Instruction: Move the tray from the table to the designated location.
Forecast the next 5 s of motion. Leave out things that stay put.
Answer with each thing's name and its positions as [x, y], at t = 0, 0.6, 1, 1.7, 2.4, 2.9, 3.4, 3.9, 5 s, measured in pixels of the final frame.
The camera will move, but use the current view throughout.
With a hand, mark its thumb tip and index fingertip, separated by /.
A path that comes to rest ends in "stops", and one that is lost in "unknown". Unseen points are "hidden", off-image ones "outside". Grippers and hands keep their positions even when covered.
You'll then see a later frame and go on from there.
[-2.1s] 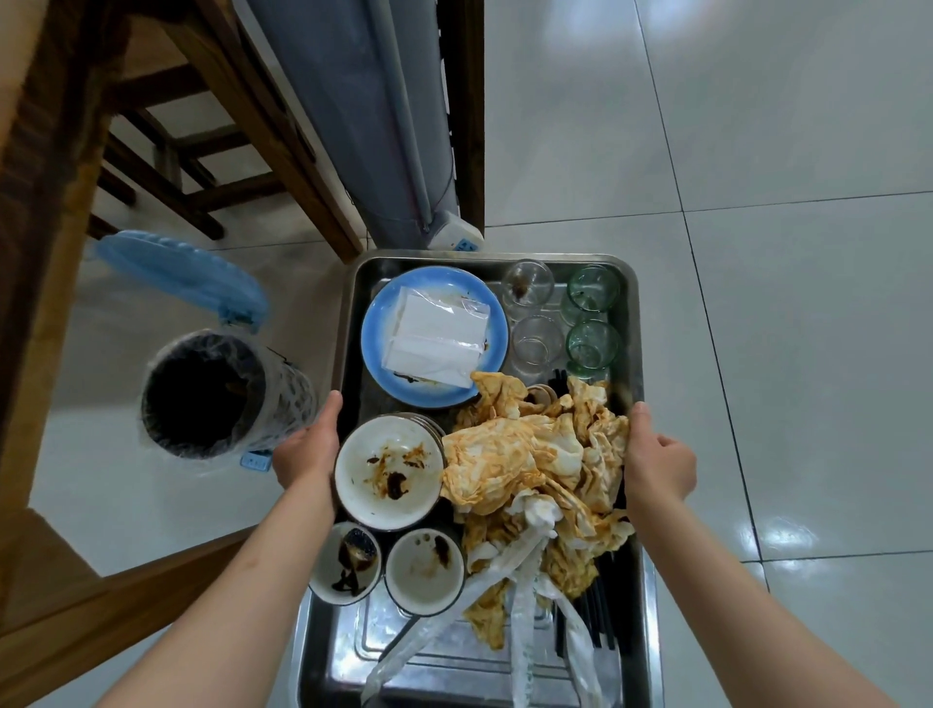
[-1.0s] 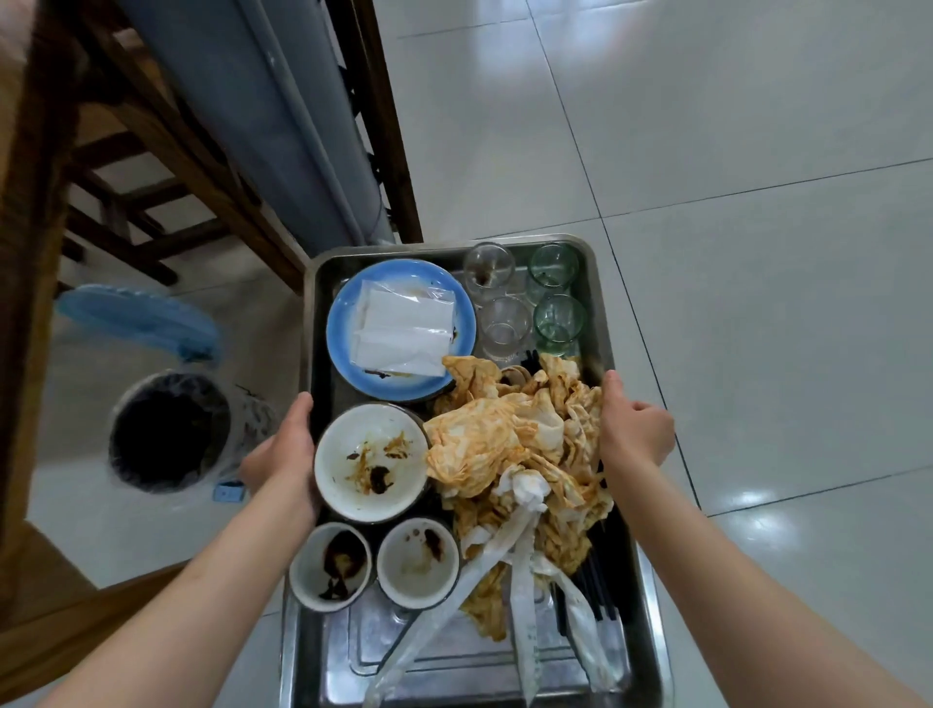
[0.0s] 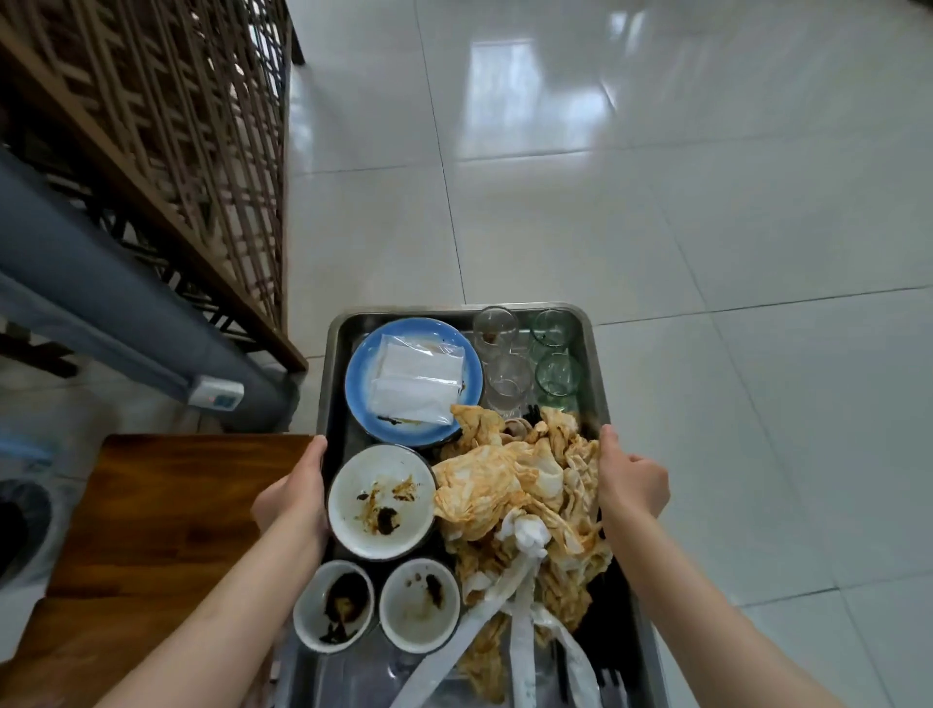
metal tray of dirty dishes: [469, 520] [540, 226] [556, 65] outside outside outside outside outside outside
left hand: [320, 433]/[314, 473] [394, 150]/[371, 218] [430, 6]/[431, 68] outside outside outside outside outside outside
right hand: [613, 425]/[614, 474] [682, 151]/[673, 189] outside/[674, 21] outside outside outside outside outside outside

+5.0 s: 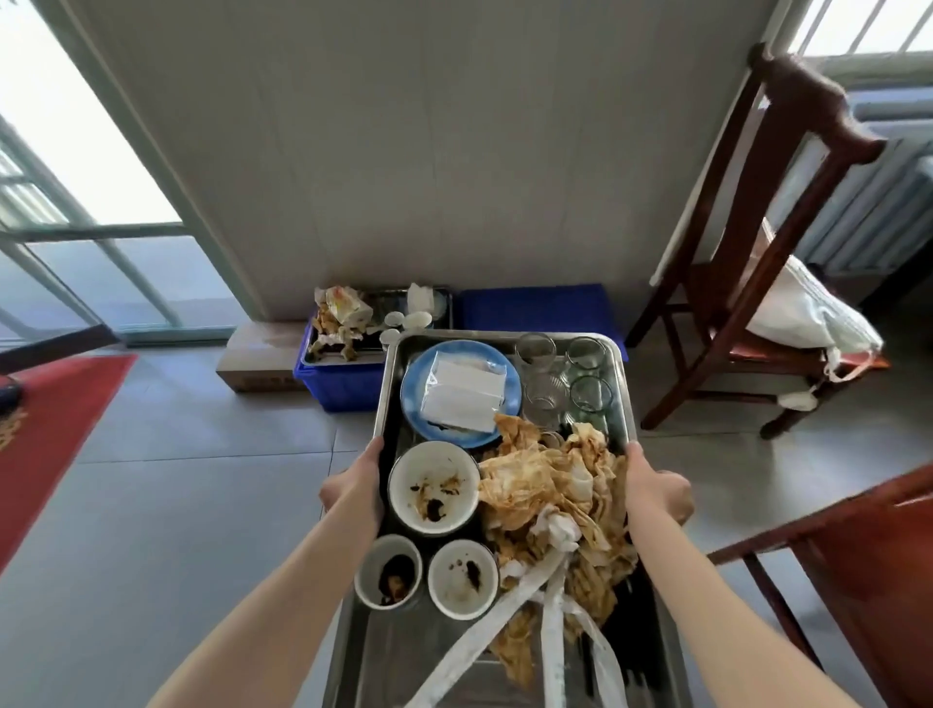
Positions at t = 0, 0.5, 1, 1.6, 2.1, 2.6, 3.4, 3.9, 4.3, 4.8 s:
metal tray of dirty dishes: [509, 514] [518, 344] [540, 305] [546, 321] [544, 332] stops
left hand: [388, 425]/[372, 474] [443, 282]/[432, 310] [483, 261]/[469, 285] [493, 291]/[485, 305] [492, 305]/[487, 318] [491, 308]/[487, 322] [491, 312]/[489, 324] [492, 316]/[491, 324] stops
right hand: [634, 440]/[634, 478] [611, 306]/[605, 331] [612, 282]/[609, 295] [607, 293]/[602, 307] [592, 304]/[593, 320] [589, 307]/[588, 320] [586, 309]/[586, 322] [586, 312]/[584, 315] [586, 317]/[585, 319] [588, 320]/[585, 322]

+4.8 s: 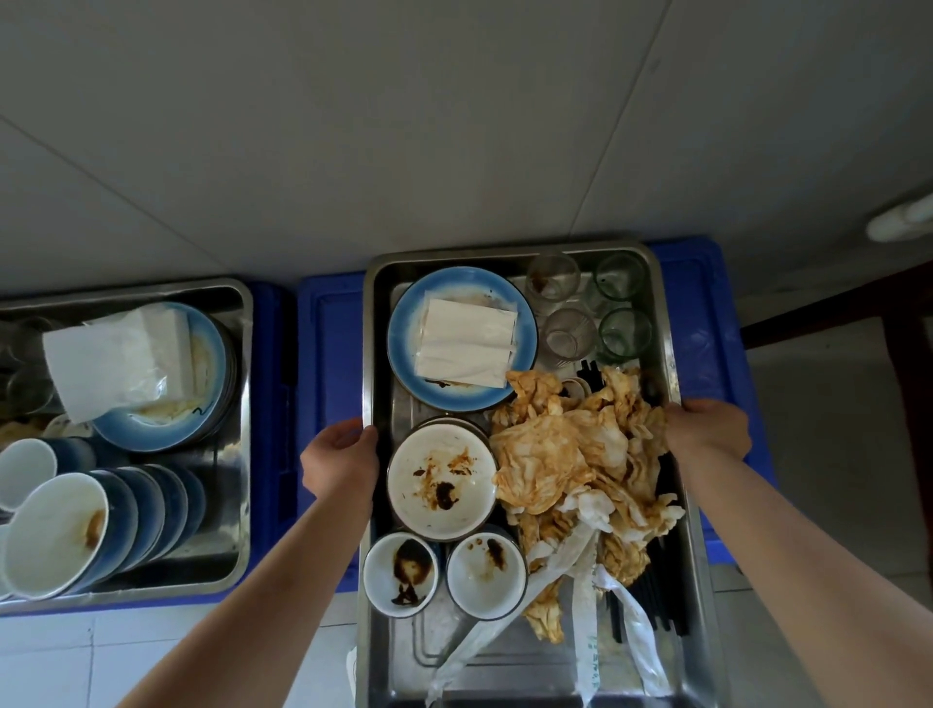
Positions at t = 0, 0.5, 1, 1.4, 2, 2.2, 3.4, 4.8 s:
left hand: [368, 428]/[359, 418] [370, 428]/[369, 429] [371, 427]/[366, 427] [372, 422]/[368, 425] [405, 386]/[398, 395] [411, 382]/[405, 391] [387, 413]/[368, 413] [346, 630]/[339, 679]
right hand: [673, 405]/[663, 418] [671, 404]/[661, 412] [676, 405]/[662, 413] [678, 433]/[663, 438] [695, 511]/[706, 525] [700, 520]/[707, 530] [658, 317]/[679, 312] [585, 312]/[590, 288]

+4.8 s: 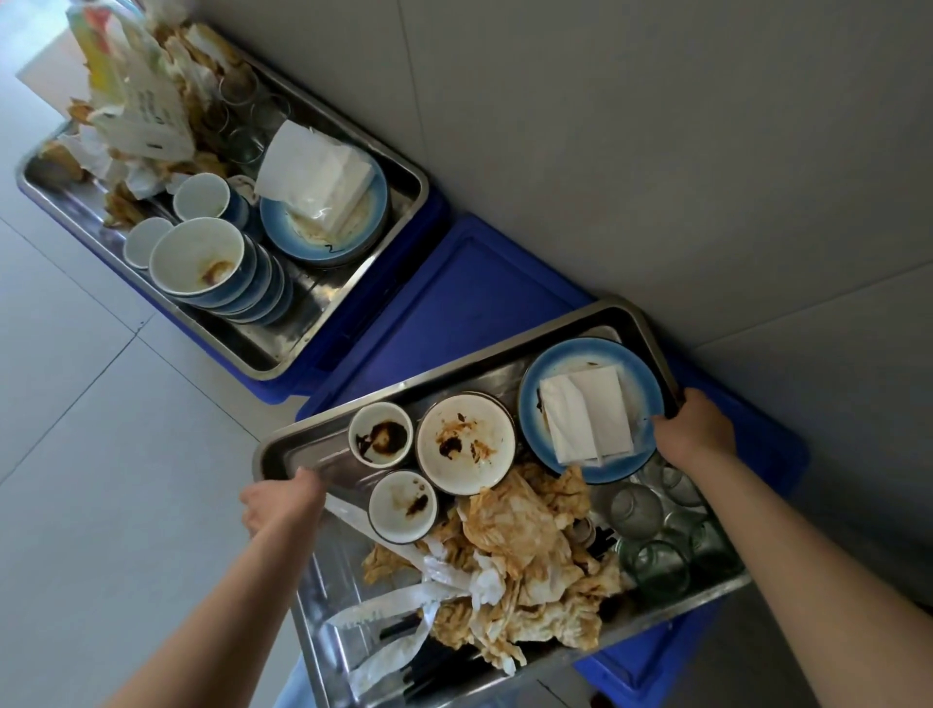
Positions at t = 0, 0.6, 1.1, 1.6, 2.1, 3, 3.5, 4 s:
metal tray of dirty dishes: [496, 504] [498, 504] [492, 502] [509, 497] [507, 495] [517, 478] [533, 457] [536, 447]
left hand: [302, 473]/[272, 498] [319, 502]/[291, 525] [293, 470]/[283, 486] [310, 401]/[314, 426] [303, 406]/[300, 415] [339, 337]/[328, 346] [404, 289]/[396, 302] [423, 269]/[407, 283]
right hand: [653, 415]/[673, 401] [662, 422]/[682, 402] [671, 447]/[672, 451] [687, 480]/[703, 486] [705, 454]/[703, 485] [723, 491]/[737, 526] [737, 507]/[743, 542] [741, 527]/[746, 566]

